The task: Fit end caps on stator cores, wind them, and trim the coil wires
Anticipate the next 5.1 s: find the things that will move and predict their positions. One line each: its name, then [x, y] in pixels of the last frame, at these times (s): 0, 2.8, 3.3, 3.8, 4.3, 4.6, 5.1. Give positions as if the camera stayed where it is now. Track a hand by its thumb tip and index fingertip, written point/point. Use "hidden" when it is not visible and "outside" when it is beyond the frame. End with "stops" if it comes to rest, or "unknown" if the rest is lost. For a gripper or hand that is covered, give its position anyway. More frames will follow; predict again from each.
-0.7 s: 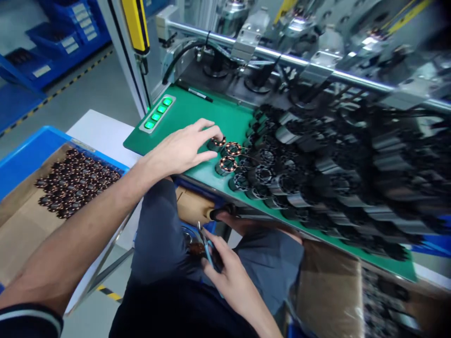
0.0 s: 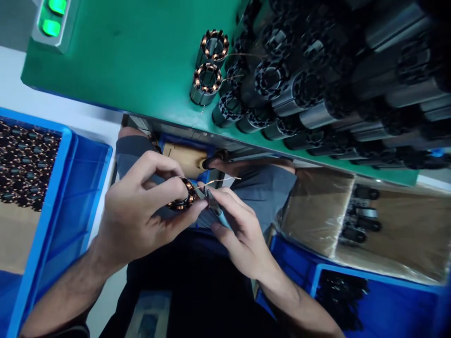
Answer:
blue-handled wire cutters: [215, 207] [198, 198] [206, 206] [226, 209] [216, 211] [221, 214] [217, 201]
copper-wound stator: [206, 84] [206, 84] [199, 81] [185, 189] [178, 196] [182, 200] [201, 178]
left hand: [201, 204]/[189, 205] outside [197, 101]/[196, 91] [208, 195]/[192, 196] [199, 203]/[187, 202] [205, 203]/[186, 204] [220, 184]/[205, 187]
right hand: [212, 219]/[192, 186] [195, 206]/[191, 179] [208, 220]/[198, 188] [220, 217]/[205, 182] [217, 219]/[193, 189] [217, 220]/[193, 195] [209, 207]/[208, 173]

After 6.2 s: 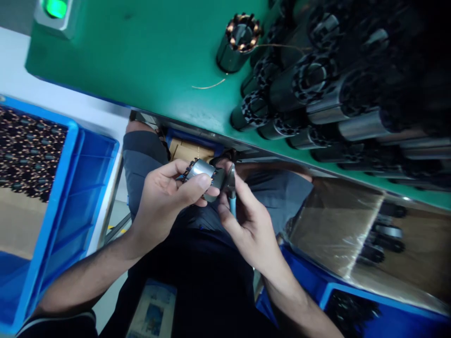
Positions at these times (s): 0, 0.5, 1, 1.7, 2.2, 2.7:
blue-handled wire cutters: [231, 191] [210, 202] [196, 210] [222, 228] [242, 230] [247, 220]
copper-wound stator: [203, 177] outside outside hidden hidden hidden
copper-wound stator: [238, 42] [238, 42] [238, 42] [222, 16] [206, 218] [201, 209]
left hand: [219, 173]/[209, 181] outside outside [241, 59]/[213, 63] [223, 220]/[208, 224] [222, 226]/[210, 220]

